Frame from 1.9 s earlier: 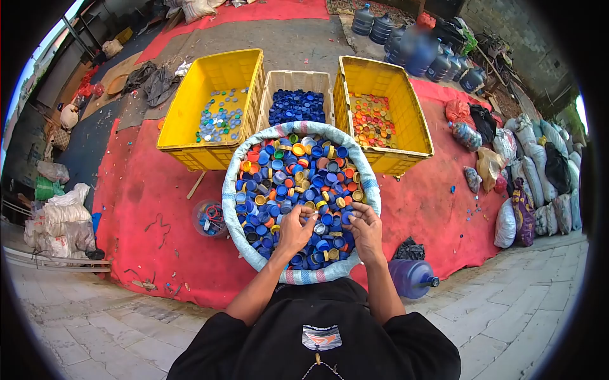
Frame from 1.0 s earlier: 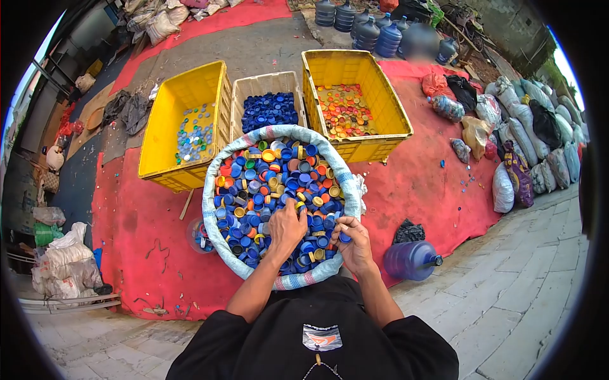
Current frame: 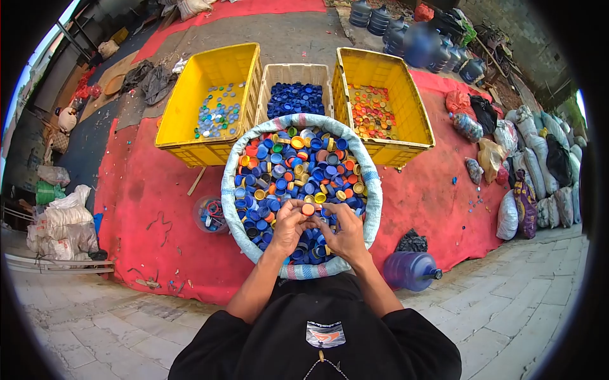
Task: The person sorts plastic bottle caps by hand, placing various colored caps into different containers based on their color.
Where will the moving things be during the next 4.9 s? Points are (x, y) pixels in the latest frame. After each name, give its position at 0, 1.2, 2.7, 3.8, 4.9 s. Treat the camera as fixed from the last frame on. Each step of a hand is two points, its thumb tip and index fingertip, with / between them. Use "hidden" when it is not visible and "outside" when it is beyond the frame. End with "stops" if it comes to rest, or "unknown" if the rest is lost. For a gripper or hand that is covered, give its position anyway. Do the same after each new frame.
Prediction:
bunch of dark blue bottle caps: hidden hidden (356, 231) (324, 192) hidden
bunch of dark blue bottle caps: hidden (277, 220) hidden (289, 181) hidden
left hand: (305, 210)/(307, 204) (277, 214)/(279, 211) (313, 225)/(303, 212) (285, 164)/(294, 166) unknown
right hand: (319, 219)/(325, 204) (333, 230)/(330, 216) (368, 222)/(348, 211) (334, 184)/(326, 178) (298, 212)/(298, 186)

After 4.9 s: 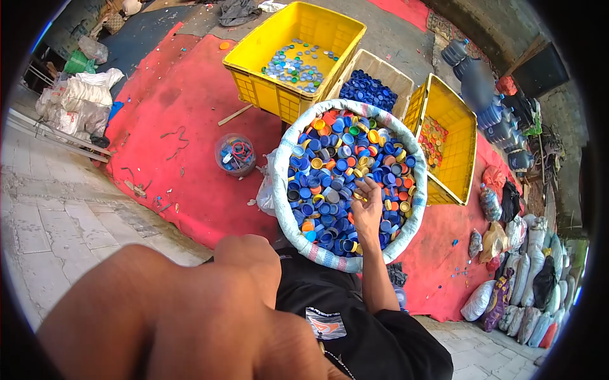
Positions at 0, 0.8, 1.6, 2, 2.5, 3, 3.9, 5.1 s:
bunch of light blue bottle caps: hidden hidden (363, 215) (365, 227) hidden hidden (369, 233) (352, 200)
bunch of light blue bottle caps: hidden hidden hidden hidden hidden (302, 175) hidden (306, 156)
right hand: (353, 201)/(364, 177) (328, 193)/(333, 172) (373, 213)/(366, 204) (376, 213)/(370, 222) (344, 216)/(352, 216) (337, 218)/(340, 198) (379, 227)/(369, 213) (358, 188)/(350, 179)

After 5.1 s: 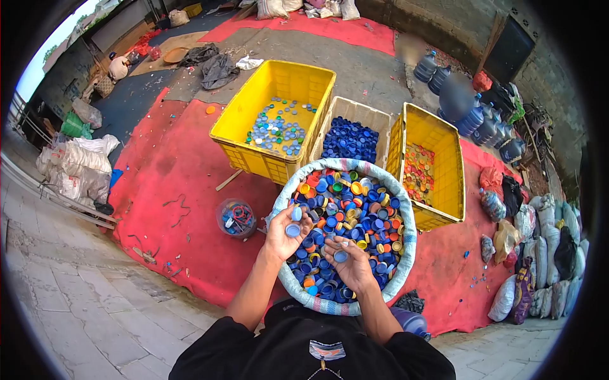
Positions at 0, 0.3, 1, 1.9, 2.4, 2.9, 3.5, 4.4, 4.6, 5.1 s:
bunch of light blue bottle caps: (341, 256) (313, 209) hidden hidden hidden hidden hidden hidden hidden hidden
bunch of light blue bottle caps: (294, 224) (274, 190) hidden hidden hidden hidden hidden hidden hidden hidden
bunch of gold bottle caps: hidden hidden hidden hidden hidden (347, 225) (363, 234) (385, 247) (352, 254) (338, 264)
bunch of gold bottle caps: hidden hidden hidden hidden hidden hidden (402, 247) (416, 288) (421, 287) (433, 284)
left hand: (289, 205)/(305, 208) (274, 175)/(277, 176) (256, 137)/(266, 140) (355, 241)/(358, 227) (350, 216)/(348, 204) (345, 225)/(349, 219) (378, 255)/(369, 245) (386, 247)/(384, 243) (347, 240)/(362, 242) (340, 261)/(346, 249)
right hand: (344, 244)/(337, 237) (321, 201)/(312, 193) (320, 164)/(328, 154) (364, 273)/(362, 271) (371, 281)/(369, 278) (400, 265)/(402, 257) (400, 254)/(409, 236) (421, 279)/(417, 271) (389, 262)/(395, 255) (367, 240)/(373, 228)

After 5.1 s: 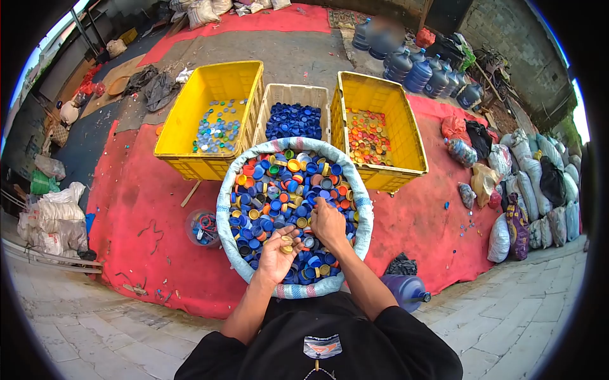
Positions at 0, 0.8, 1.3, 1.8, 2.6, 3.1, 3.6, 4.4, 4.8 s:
bunch of gold bottle caps: (286, 245) (409, 220) (405, 229) (393, 217) hidden hidden hidden hidden hidden
bunch of gold bottle caps: (400, 244) (419, 236) (415, 240) (406, 227) hidden hidden hidden hidden hidden
left hand: (287, 242)/(291, 228) (410, 203)/(415, 207) (404, 217)/(410, 219) (389, 207)/(395, 208) (358, 173)/(362, 172) (312, 217)/(309, 214) (317, 241)/(317, 232) (328, 246)/(336, 234) (321, 241)/(322, 228)
right hand: (315, 214)/(318, 201) (426, 228)/(422, 222) (420, 230)/(416, 227) (411, 220)/(406, 218) (394, 252)/(389, 248) (378, 249)/(385, 240) (340, 252)/(347, 232) (339, 249)/(345, 233) (344, 247)/(347, 236)

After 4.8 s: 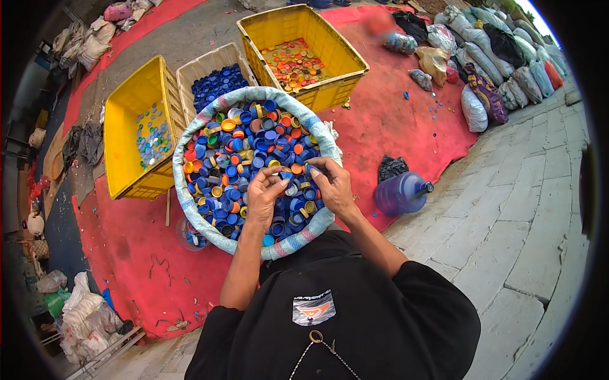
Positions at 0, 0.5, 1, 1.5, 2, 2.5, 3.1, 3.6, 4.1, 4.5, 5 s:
bunch of dark blue bottle caps: (285, 176) (278, 194) (280, 196) (261, 196) (261, 205) (256, 206) (239, 182) hidden hidden hidden hidden
bunch of dark blue bottle caps: (310, 170) (313, 189) (312, 190) (309, 189) (305, 188) (302, 187) (265, 174) hidden hidden hidden hidden
left hand: (286, 181)/(282, 168) (275, 186)/(275, 179) (271, 189)/(279, 178) (244, 187)/(261, 183) (250, 186)/(258, 190) (245, 190)/(254, 190) (220, 173)/(237, 168) (162, 150)/(174, 142) (218, 205)/(219, 204) (228, 214)/(229, 213) (228, 222)/(228, 220)
right hand: (312, 175)/(309, 163) (314, 173)/(308, 181) (317, 175)/(301, 175) (312, 193)/(304, 178) (309, 197)/(305, 179) (308, 179)/(294, 174) (269, 172)/(262, 162) (255, 110)/(262, 93) (289, 176)/(282, 163) (277, 179)/(268, 163) (263, 181)/(256, 166)

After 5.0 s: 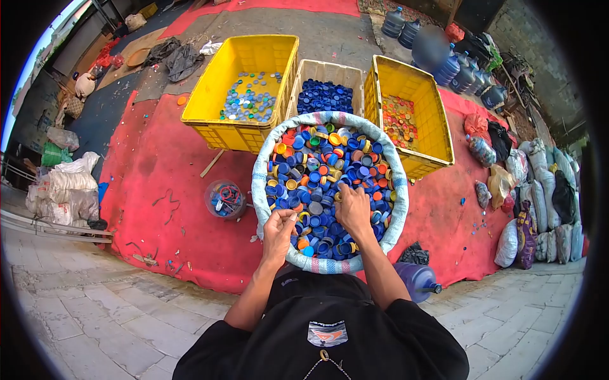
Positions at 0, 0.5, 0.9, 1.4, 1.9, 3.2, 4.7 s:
bunch of gold bottle caps: (339, 197) (349, 205) (359, 213) (371, 223) (369, 208) (358, 196) (386, 235)
bunch of gold bottle caps: hidden hidden hidden hidden (325, 182) hidden (353, 217)
left hand: (296, 216)/(295, 214) (294, 216)/(292, 213) (304, 199)/(300, 193) (333, 181)/(338, 167) (326, 181)/(325, 175) (319, 181)/(322, 170) (356, 199)/(368, 206)
right hand: (339, 203)/(342, 188) (341, 201)/(341, 187) (341, 203)/(348, 186) (377, 219)/(371, 207) (353, 204)/(359, 199) (363, 190)/(356, 187) (385, 233)/(385, 222)

